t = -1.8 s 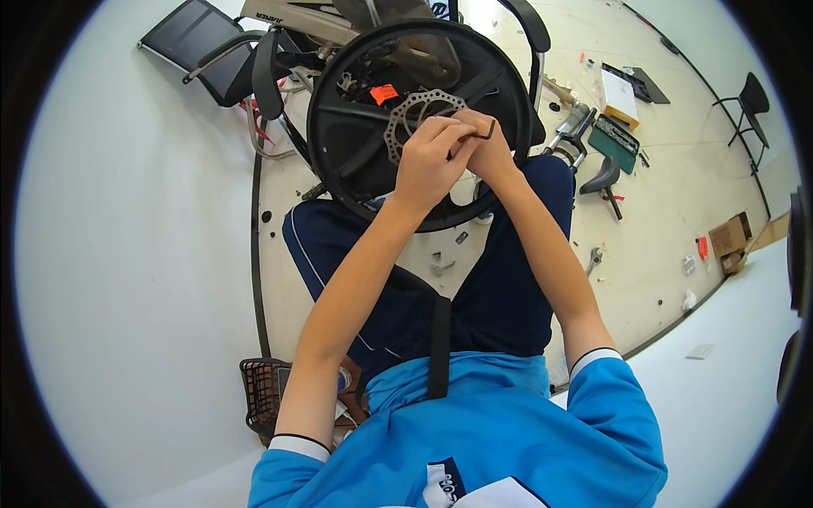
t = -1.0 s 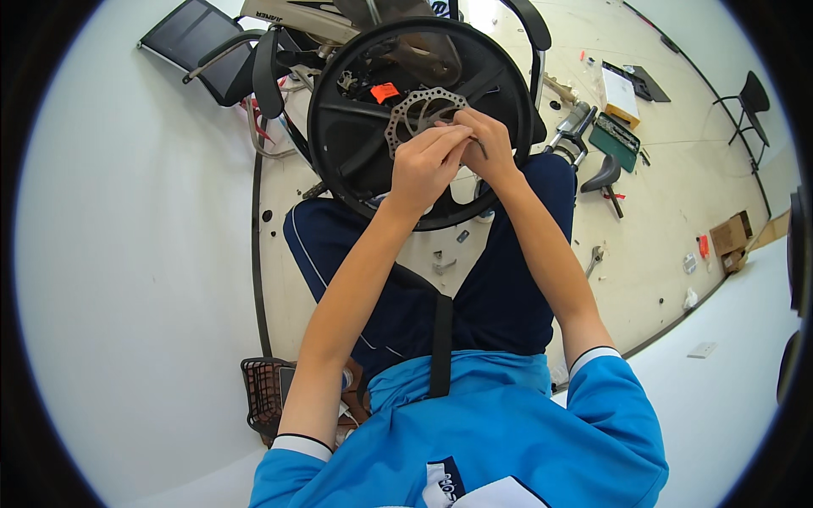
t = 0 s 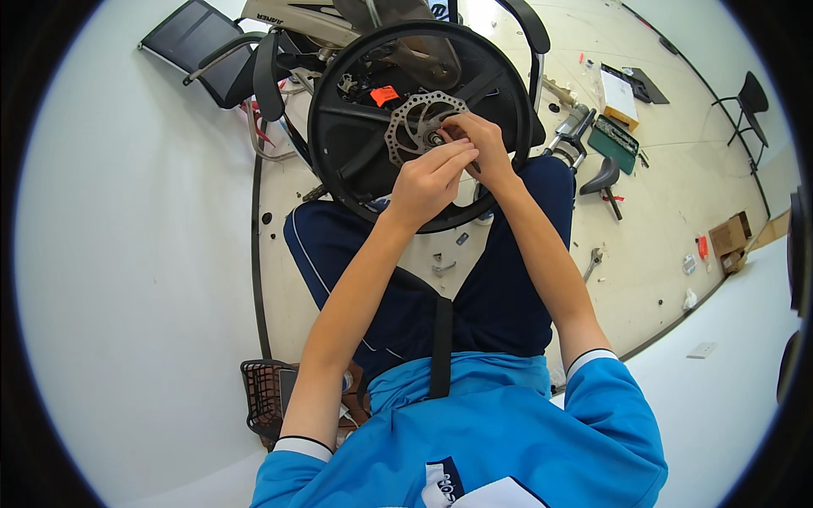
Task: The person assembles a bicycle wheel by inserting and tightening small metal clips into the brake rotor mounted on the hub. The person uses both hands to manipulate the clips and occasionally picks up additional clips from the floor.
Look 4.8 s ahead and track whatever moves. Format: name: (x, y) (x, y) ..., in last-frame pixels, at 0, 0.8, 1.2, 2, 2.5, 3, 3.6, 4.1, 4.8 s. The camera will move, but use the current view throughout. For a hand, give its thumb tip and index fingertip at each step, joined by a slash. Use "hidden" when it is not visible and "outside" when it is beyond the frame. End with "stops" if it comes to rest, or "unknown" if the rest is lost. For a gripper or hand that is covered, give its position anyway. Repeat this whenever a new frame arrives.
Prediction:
black L-shaped hex key: (467, 157) (474, 169) (470, 170) (379, 154) stops
left hand: (461, 160)/(472, 150) (470, 167)/(481, 158) (466, 165)/(475, 157) (396, 141)/(390, 155) stops
right hand: (443, 136)/(447, 127) (449, 135)/(450, 124) (459, 137)/(462, 129) (463, 129)/(464, 124) (462, 128)/(463, 124) (462, 125)/(463, 121) stops

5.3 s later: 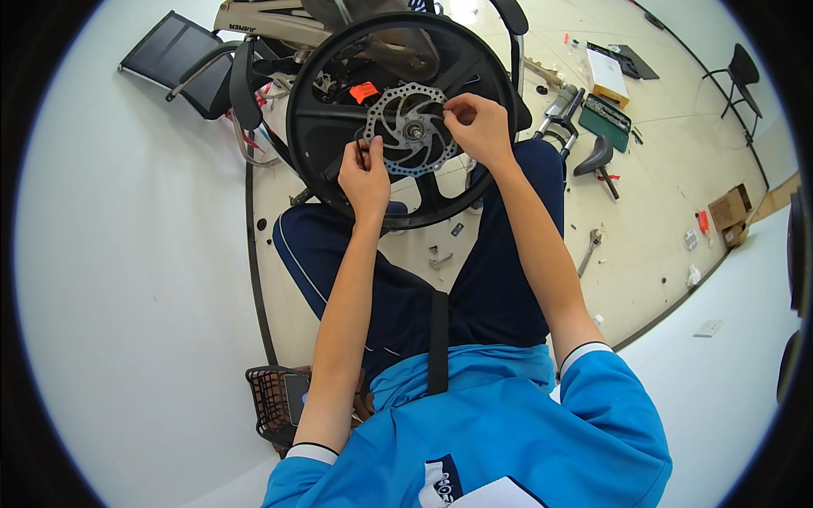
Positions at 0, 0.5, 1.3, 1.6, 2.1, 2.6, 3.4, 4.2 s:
black L-shaped hex key: (361, 154) (349, 181) (358, 213) (372, 224) (379, 237) (434, 202) hidden (478, 112)
small metal rotor bolt: hidden (456, 116) (404, 231) (413, 231) (411, 241) hidden hidden (431, 112)
left hand: (378, 137)/(374, 155) (351, 180)/(367, 180) (346, 210)/(372, 202) (359, 220)/(386, 216) (392, 230)/(403, 235) (441, 215)/(444, 206) (398, 133)/(393, 125) (424, 91)/(392, 95)
right hand: (448, 113)/(448, 108) (457, 125)/(457, 118) (409, 239)/(403, 236) (421, 229)/(411, 234) (418, 248)/(415, 241) (438, 221)/(432, 211) (442, 154)/(446, 157) (436, 108)/(432, 119)

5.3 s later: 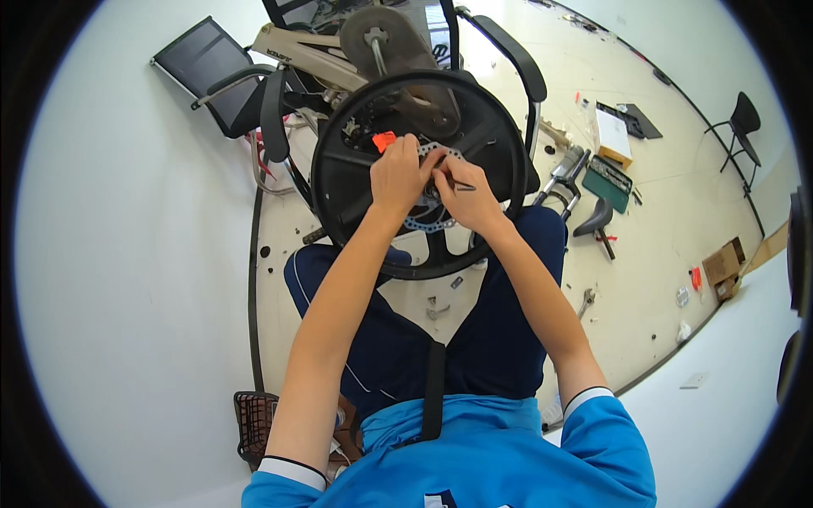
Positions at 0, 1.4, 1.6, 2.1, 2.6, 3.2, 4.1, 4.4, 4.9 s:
black L-shaped hex key: (457, 184) (467, 184) (460, 186) (498, 178) (488, 184) (484, 186) (472, 201) stops
left hand: (444, 152)/(414, 154) (450, 148)/(417, 153) (451, 147)/(418, 152) (450, 149)/(417, 148) (450, 148)/(419, 148) (451, 146)/(421, 144) (476, 216)/(480, 200) (467, 215)/(475, 202) (466, 208)/(470, 193)
right hand: (438, 175)/(444, 177) (439, 171)/(450, 176) (438, 173)/(447, 173) (456, 172)/(459, 179) (449, 180)/(452, 176) (450, 179)/(451, 173) (444, 181)/(454, 178) (444, 182)/(454, 176) (446, 190)/(450, 181)

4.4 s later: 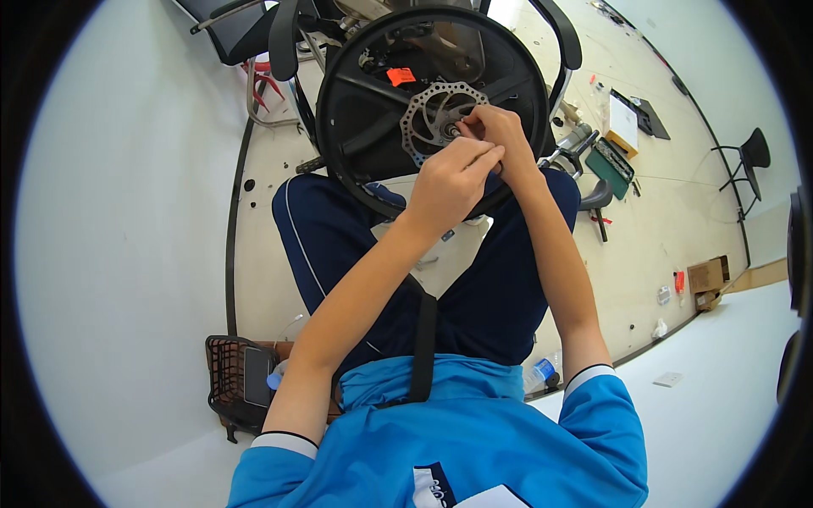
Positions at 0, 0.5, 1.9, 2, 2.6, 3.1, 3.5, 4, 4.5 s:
black L-shaped hex key: (488, 152) (489, 150) (488, 143) (484, 145) (482, 150) (482, 159) (464, 165) (497, 142) (488, 150)
left hand: (486, 162)/(499, 150) (487, 155)/(495, 139) (482, 144)/(484, 130) (485, 141)/(488, 131) (485, 141)/(493, 133) (480, 158)/(495, 145) (480, 156)/(488, 142) (475, 150)/(495, 132) (480, 153)/(488, 139)
right hand: (461, 126)/(473, 122) (463, 135)/(468, 126) (474, 141)/(471, 119) (474, 138)/(474, 119) (468, 141)/(469, 117) (486, 171)/(503, 160) (486, 148)/(496, 161) (497, 154)/(508, 130) (492, 158)/(494, 147)

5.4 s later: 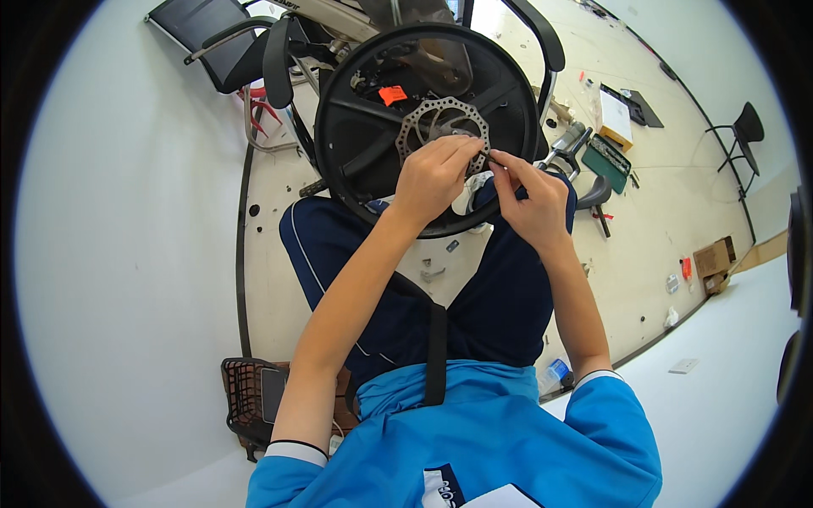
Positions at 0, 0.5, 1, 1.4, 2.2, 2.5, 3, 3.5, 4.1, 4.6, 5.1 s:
black L-shaped hex key: (488, 155) (481, 160) (485, 149) (484, 157) (479, 159) (475, 170) (484, 170) (471, 157) (485, 145) (468, 157) (483, 156)
left hand: (466, 156)/(478, 141) (462, 158)/(476, 144) (467, 152)/(479, 139) (467, 158)/(475, 145) (477, 157)/(480, 144) (470, 158)/(473, 143) (424, 126)/(414, 123) stops
right hand: (492, 170)/(497, 160) (481, 175)/(491, 169) (492, 159)/(512, 167) (484, 162)/(494, 160) (485, 162)/(475, 185) (483, 184)/(476, 164) (486, 180)/(482, 164) (489, 174)/(471, 149) (496, 151)/(493, 133) (492, 153)/(470, 150) (494, 171)/(468, 149)

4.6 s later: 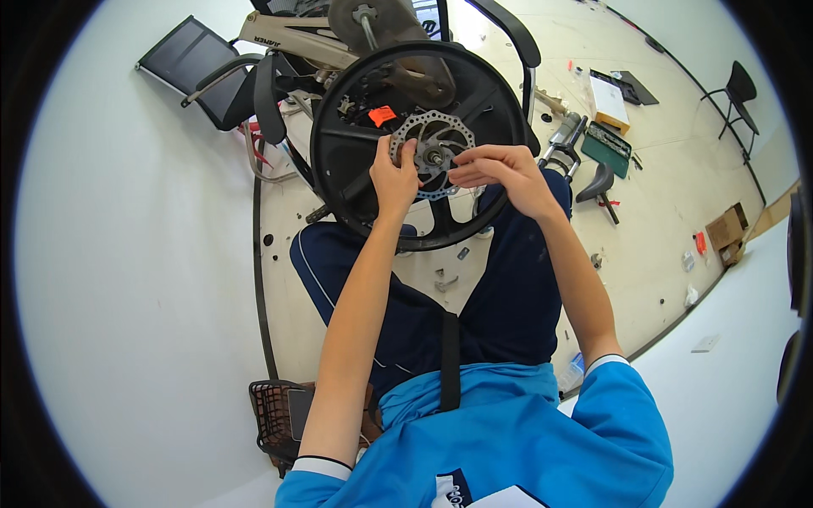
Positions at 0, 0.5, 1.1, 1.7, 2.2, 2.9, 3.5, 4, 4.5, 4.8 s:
black L-shaped hex key: (455, 166) (469, 163) (471, 169) (465, 160) (466, 158) (454, 167) (459, 164) (449, 155) (452, 158) (460, 206)
left hand: (414, 138)/(409, 142) (413, 137)/(409, 141) (414, 134)/(409, 141) (413, 136)/(408, 142) (414, 136)/(409, 143) (416, 138)/(409, 142) (418, 142)/(413, 148) (400, 118)/(408, 114) (403, 111)/(407, 109) (396, 115)/(399, 110)
right hand: (477, 158)/(456, 159) (481, 176)/(454, 159) (481, 184)/(462, 167) (475, 178)/(465, 160) (474, 181)/(465, 161) (452, 180)/(452, 162) (483, 188)/(475, 179) (484, 206)/(479, 197) (481, 207)/(473, 200) (489, 259)/(478, 252)

